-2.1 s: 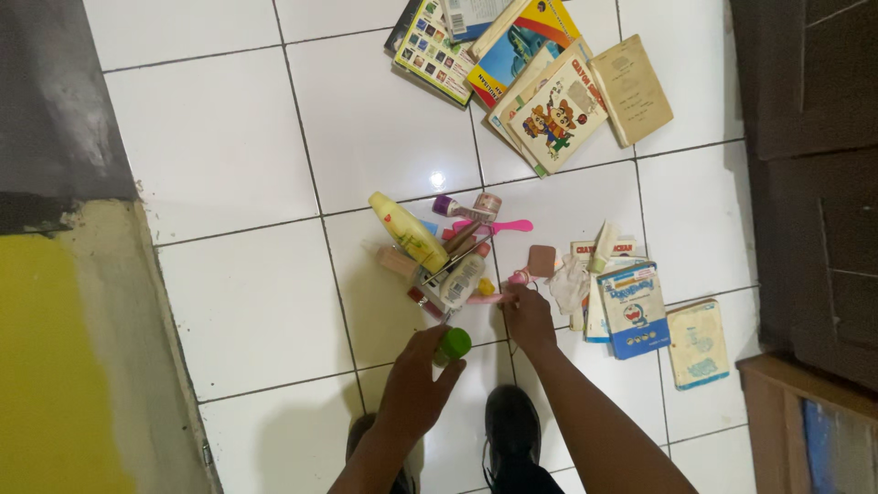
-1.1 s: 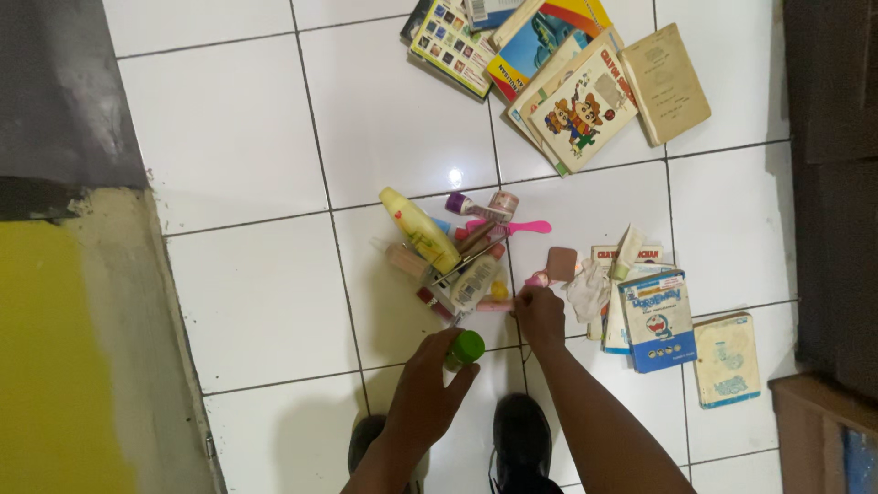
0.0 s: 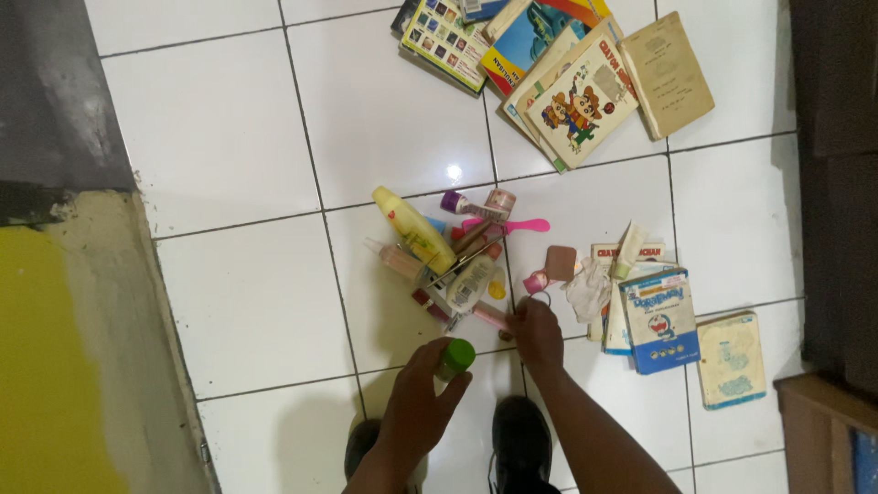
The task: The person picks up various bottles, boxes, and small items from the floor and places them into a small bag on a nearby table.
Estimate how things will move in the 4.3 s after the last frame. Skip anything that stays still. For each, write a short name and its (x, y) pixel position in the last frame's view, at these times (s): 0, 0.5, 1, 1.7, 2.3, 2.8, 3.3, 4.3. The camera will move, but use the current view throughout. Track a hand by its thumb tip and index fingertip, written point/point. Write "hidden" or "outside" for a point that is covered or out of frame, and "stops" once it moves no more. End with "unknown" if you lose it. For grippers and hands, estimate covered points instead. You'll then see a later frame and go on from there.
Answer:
small bottle with green cap: (457, 357) (462, 352) (454, 358) (444, 371) (445, 372) (439, 383) (449, 450) hidden
small metal ring: (505, 335) (505, 335) (505, 335) (505, 335) (505, 335) (514, 345) (537, 493) hidden
left hand: (466, 375)/(451, 340) (471, 371)/(457, 339) (472, 371)/(457, 353) (470, 376)/(462, 375) (472, 381)/(459, 379) (467, 390)/(454, 389) (494, 465)/(473, 462) unknown
right hand: (510, 315)/(517, 320) (500, 332)/(509, 322) (491, 357)/(493, 355) (471, 384)/(475, 383) (494, 382)/(493, 374) (506, 336)/(511, 353) (520, 423)/(528, 438) outside

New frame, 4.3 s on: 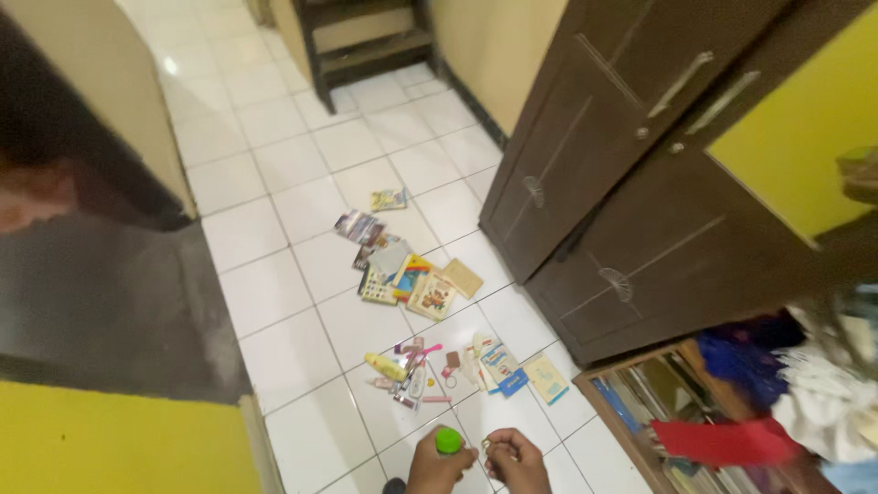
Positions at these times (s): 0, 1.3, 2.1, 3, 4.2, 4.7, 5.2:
small bottle with green cap: (449, 442) outside outside outside hidden hidden hidden
small metal ring: (487, 445) outside hidden hidden hidden hidden hidden
left hand: (476, 452)/(462, 447) outside outside outside unknown
right hand: (490, 448)/(489, 441) outside outside outside unknown

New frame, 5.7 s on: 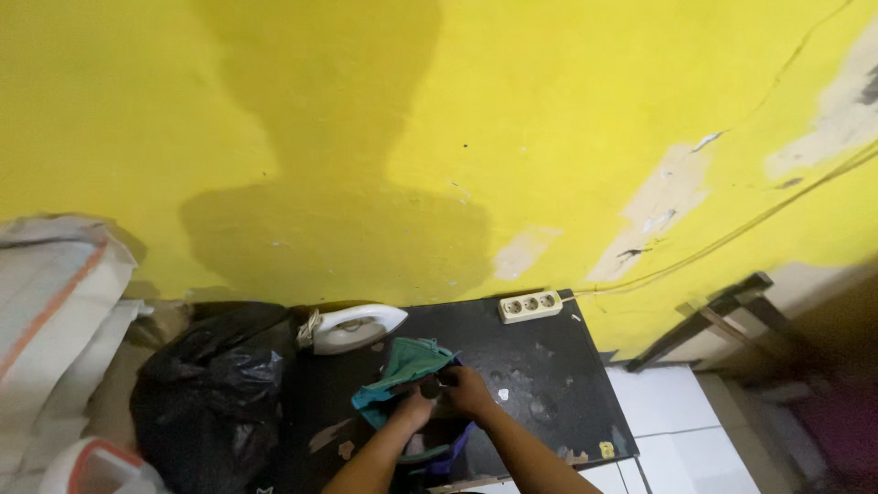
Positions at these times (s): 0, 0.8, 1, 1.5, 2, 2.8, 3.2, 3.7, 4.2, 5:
left hand: (440, 391)/(415, 367) (503, 456)/(509, 424) outside/(565, 460) outside outside unknown
right hand: (440, 388)/(437, 375) (560, 493)/(586, 459) outside outside unknown

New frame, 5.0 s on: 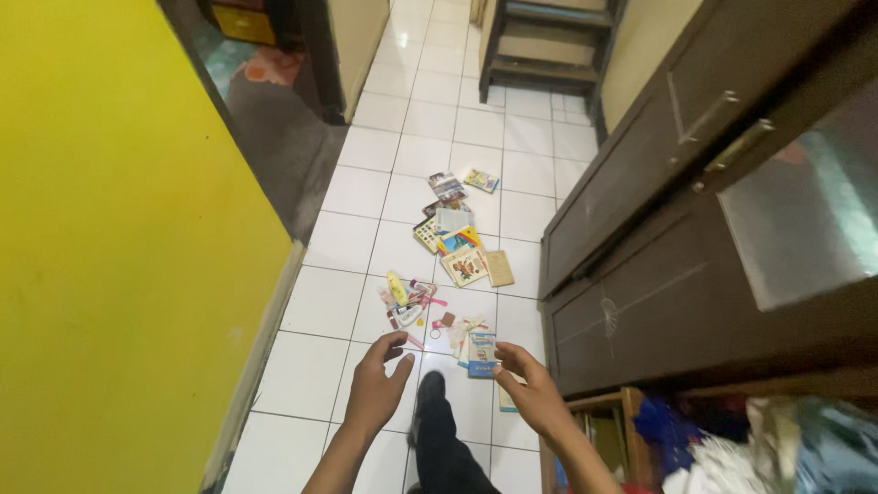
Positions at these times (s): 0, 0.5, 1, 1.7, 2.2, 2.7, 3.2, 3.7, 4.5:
small yellow trinket: (420, 324) (420, 324) (420, 324) (420, 324) (449, 325) (431, 317) (422, 311) stops
black hair tie: (435, 333) (435, 333) (435, 333) (435, 333) (435, 333) (435, 333) (435, 333) (462, 326) (451, 323)
left hand: (411, 357)/(405, 336) (415, 253)/(411, 243) (428, 234)/(429, 228) (440, 246)/(442, 242) (443, 250)/(444, 247) (441, 257)/(438, 259) stops
right hand: (496, 369)/(496, 348) (462, 268)/(465, 262) (449, 270)/(454, 267) (450, 288)/(461, 284) (448, 284)/(452, 281) (438, 263)/(444, 263) (461, 284)/(464, 286) stops

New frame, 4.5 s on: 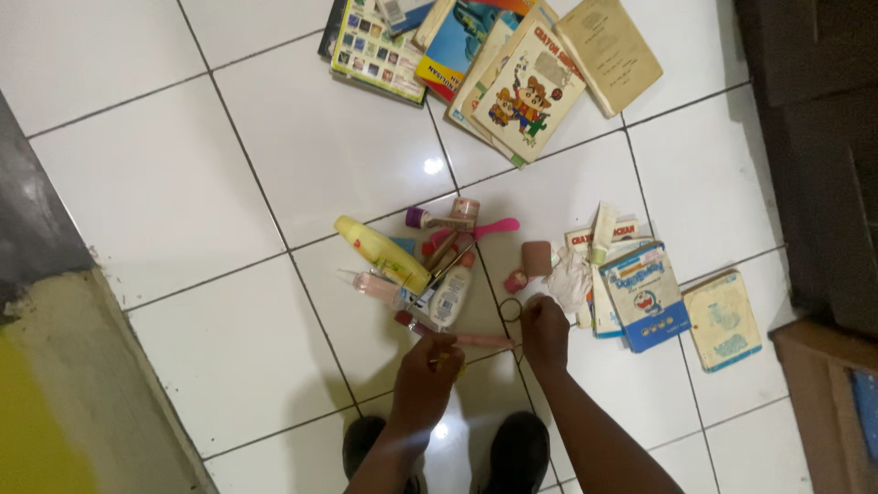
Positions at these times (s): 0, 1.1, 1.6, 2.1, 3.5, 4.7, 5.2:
small yellow trinket: (457, 370) (462, 359) (460, 360) (453, 376) (458, 404) hidden hidden
black hair tie: (510, 309) (499, 311) (501, 304) (474, 344) (469, 378) hidden hidden
thin dark elastic band: (519, 354) (519, 354) hidden hidden (526, 336) hidden hidden
small pink bottle: (516, 281) (516, 281) (507, 289) (478, 329) (478, 329) (478, 329) hidden
left hand: (459, 353)/(455, 341) (461, 346)/(458, 333) (459, 344)/(458, 334) (451, 352)/(461, 345) (465, 369)/(465, 370) outside unknown
right hand: (531, 305)/(531, 308) (511, 282)/(520, 279) (501, 302)/(501, 302) (482, 346)/(484, 340) (534, 322)/(535, 325) unknown

